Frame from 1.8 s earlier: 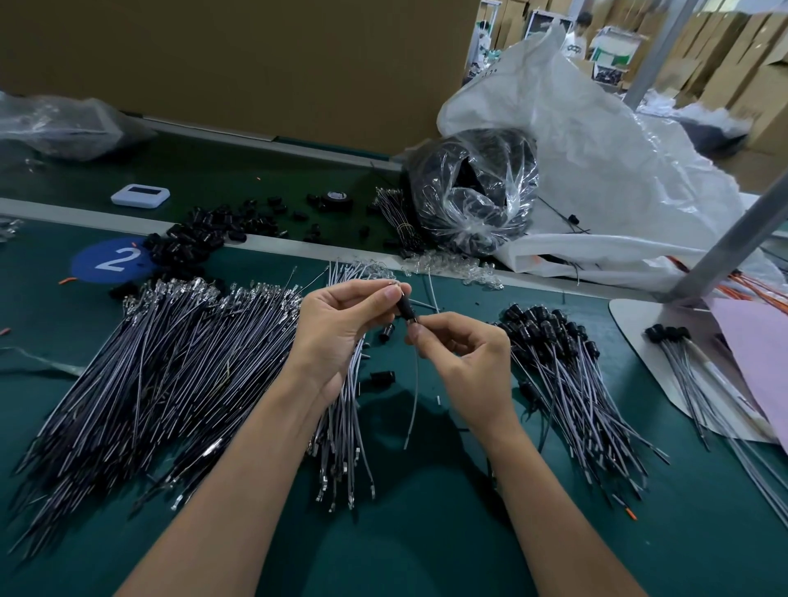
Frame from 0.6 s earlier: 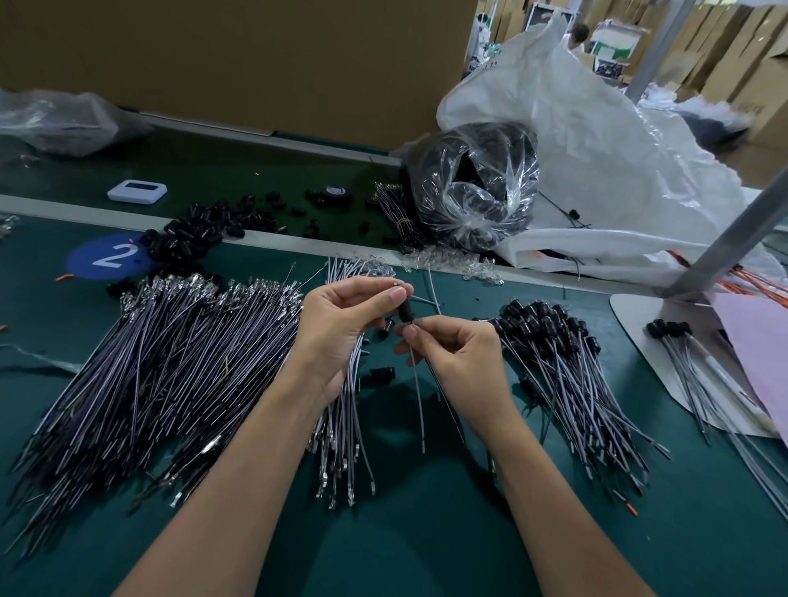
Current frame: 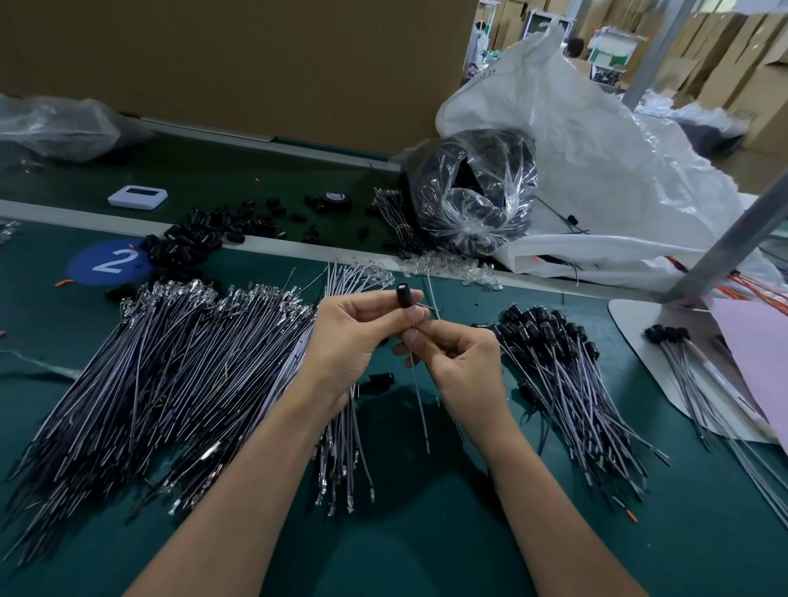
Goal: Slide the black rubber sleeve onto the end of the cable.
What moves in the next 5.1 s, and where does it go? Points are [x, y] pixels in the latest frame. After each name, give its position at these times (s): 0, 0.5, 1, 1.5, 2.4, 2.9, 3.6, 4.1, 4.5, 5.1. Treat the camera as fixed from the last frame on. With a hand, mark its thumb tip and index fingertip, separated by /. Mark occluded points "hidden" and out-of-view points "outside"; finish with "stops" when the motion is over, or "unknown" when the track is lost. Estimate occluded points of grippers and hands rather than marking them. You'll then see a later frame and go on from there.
cable with black rubber sleeve: [412, 357] [401, 359] [374, 363] [374, 358] [376, 347] [390, 336] [409, 337] [404, 332] [400, 327] [411, 336]
left hand: [421, 314]/[422, 296] [416, 304]/[411, 284] [407, 305]/[406, 297] [401, 306]/[404, 300] [413, 320]/[415, 304] [421, 339]/[428, 314] [430, 348]/[433, 321] [428, 337]/[422, 324] [418, 334]/[414, 322] [424, 346]/[426, 325]
right hand: [405, 332]/[397, 332] [391, 338]/[388, 345] [409, 314]/[394, 352] [466, 276]/[467, 272] [460, 302]/[448, 299] [436, 334]/[435, 328] [445, 322]/[445, 319] [459, 316]/[459, 316] [449, 331]/[438, 311] [436, 336]/[434, 325]

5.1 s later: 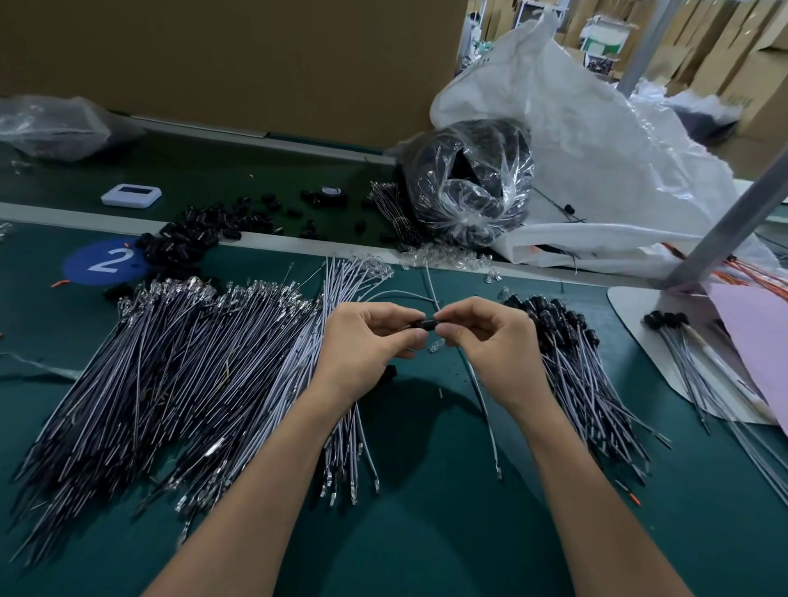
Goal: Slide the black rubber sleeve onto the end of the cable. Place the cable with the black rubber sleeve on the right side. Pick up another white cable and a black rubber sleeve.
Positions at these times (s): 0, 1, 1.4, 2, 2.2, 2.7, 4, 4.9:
cable with black rubber sleeve: [412, 327] [426, 334] [428, 332] [527, 359] hidden hidden hidden hidden
white cable with metal terminal: hidden hidden hidden hidden hidden hidden [411, 357] [436, 345]
left hand: [426, 338]/[427, 317] [428, 342]/[432, 328] [413, 282]/[437, 297] [326, 259]/[370, 274] [335, 267]/[362, 275] [334, 322]/[343, 321] [358, 340]/[356, 329] [307, 309]/[321, 294]
right hand: [437, 327]/[435, 316] [432, 339]/[436, 327] [498, 279]/[479, 285] [501, 297]/[495, 290] [420, 317]/[408, 313] [422, 324]/[410, 317] [424, 302]/[416, 311] [425, 303]/[421, 292]

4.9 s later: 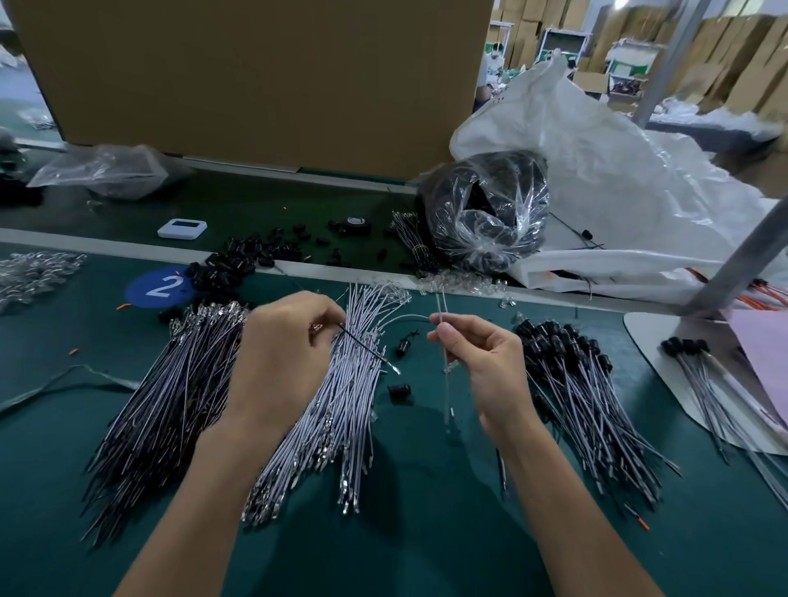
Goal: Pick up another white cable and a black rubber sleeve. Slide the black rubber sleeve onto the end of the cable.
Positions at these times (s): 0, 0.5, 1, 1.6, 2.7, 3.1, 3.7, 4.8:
black rubber sleeve: [399, 393] hidden hidden [411, 340] [411, 316] [413, 317] [419, 319] [397, 311]
white cable with metal terminal: [446, 367] [447, 382] [467, 375] [455, 332] [440, 327] stops
black cable with metal terminal: [361, 343] [440, 379] [470, 378] hidden [434, 327] [435, 326] [436, 330] [428, 329]
left hand: [330, 332]/[343, 319] [423, 377]/[442, 366] [429, 363]/[448, 357] [412, 349]/[415, 336] [414, 325]/[416, 309] [415, 324]/[418, 308] [422, 327]/[425, 310] [390, 311]/[389, 303]
right hand: [436, 327]/[432, 318] [425, 333]/[424, 340] [458, 316]/[450, 329] [458, 322]/[455, 331] [442, 327]/[442, 336] stops

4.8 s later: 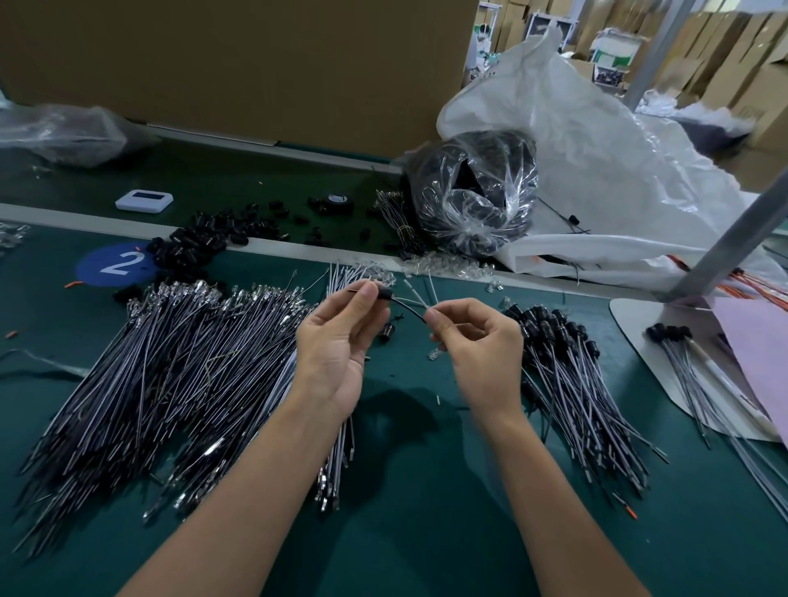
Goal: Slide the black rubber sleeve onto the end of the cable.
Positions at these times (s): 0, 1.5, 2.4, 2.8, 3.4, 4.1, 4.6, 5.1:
black rubber sleeve: [382, 292] [424, 308] [410, 326] [414, 320] [402, 310] [396, 310] stops
white cable with metal terminal: [421, 309] [366, 289] [425, 356] [429, 362] [428, 362] [423, 363] stops
black cable with metal terminal: [415, 313] [362, 294] [427, 360] [430, 366] [429, 367] [425, 368] [424, 367] hidden
left hand: [374, 292]/[373, 284] [305, 273]/[298, 266] [397, 301]/[404, 290] [413, 310]/[415, 296] [390, 290]/[400, 279] [385, 292]/[392, 279] stops
right hand: [426, 311]/[428, 314] [420, 318]/[427, 309] [401, 330]/[398, 328] [405, 326]/[400, 327] [403, 328]/[399, 326] [404, 328]/[392, 327] stops

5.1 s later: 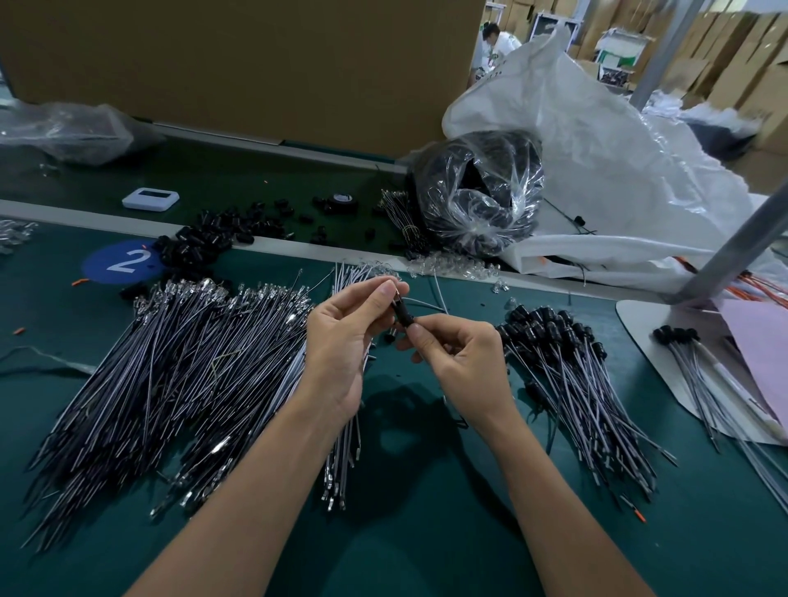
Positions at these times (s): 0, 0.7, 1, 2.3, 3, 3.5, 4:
black rubber sleeve: [403, 313] [399, 310] [407, 296] [391, 292] [420, 324] [419, 330] [428, 333]
white cable with metal terminal: [428, 359] [423, 356] [433, 349] [370, 359] [392, 341] [394, 340] [403, 342]
black cable with metal terminal: hidden hidden hidden [371, 359] [386, 348] [395, 340] hidden
small clear plastic insert: [442, 353] [442, 353] [442, 353] [442, 353] [433, 316] [432, 323] hidden
left hand: [394, 289]/[400, 283] [387, 296]/[394, 294] [426, 310]/[417, 288] [391, 300]/[395, 296] [419, 340]/[426, 319] [416, 340]/[426, 316] [425, 346]/[433, 318]
right hand: [410, 327]/[400, 332] [406, 323]/[397, 325] [418, 317]/[408, 322] [494, 288]/[466, 309] [435, 322]/[432, 308] [433, 329]/[429, 318] [440, 324]/[441, 321]

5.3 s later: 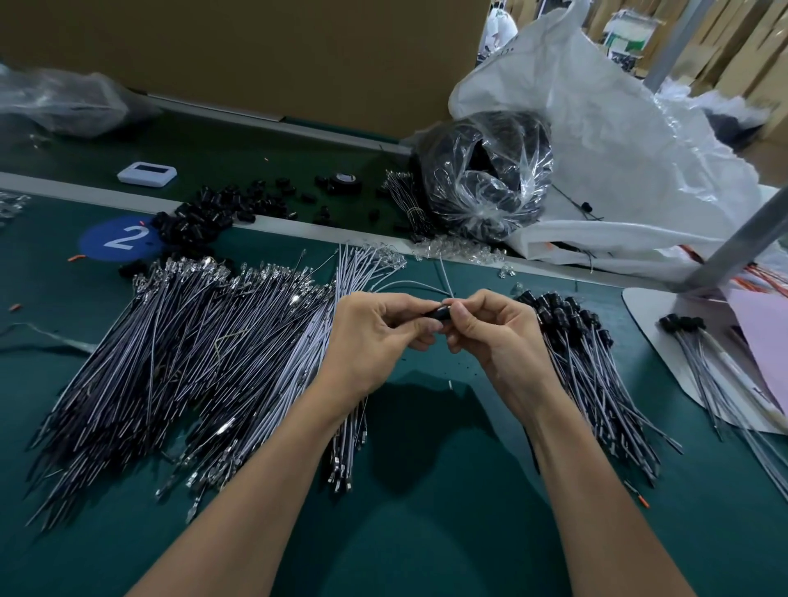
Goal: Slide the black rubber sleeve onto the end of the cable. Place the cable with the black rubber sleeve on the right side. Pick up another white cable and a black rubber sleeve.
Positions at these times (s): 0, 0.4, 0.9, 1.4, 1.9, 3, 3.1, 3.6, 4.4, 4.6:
black rubber sleeve: [440, 314] [484, 291] hidden hidden hidden hidden hidden hidden hidden hidden
white cable with metal terminal: [415, 322] [422, 339] hidden hidden hidden hidden hidden hidden hidden hidden
white cable with metal terminal: hidden hidden hidden hidden hidden [432, 346] [433, 347] [443, 342] [461, 342] [460, 347]
left hand: [436, 324]/[442, 295] [451, 308]/[434, 274] [401, 289]/[392, 301] [338, 283]/[348, 253] [341, 273]/[358, 258] [257, 336]/[269, 330] [243, 328]/[268, 328] [282, 296]/[283, 302] [419, 335]/[458, 326] [422, 340]/[460, 329]
right hand: [450, 308]/[448, 317] [486, 279]/[483, 279] [579, 322]/[586, 287] [354, 356]/[380, 363] [352, 362]/[378, 382] [412, 306]/[413, 312] [416, 304]/[416, 311] [433, 295]/[430, 304] stops

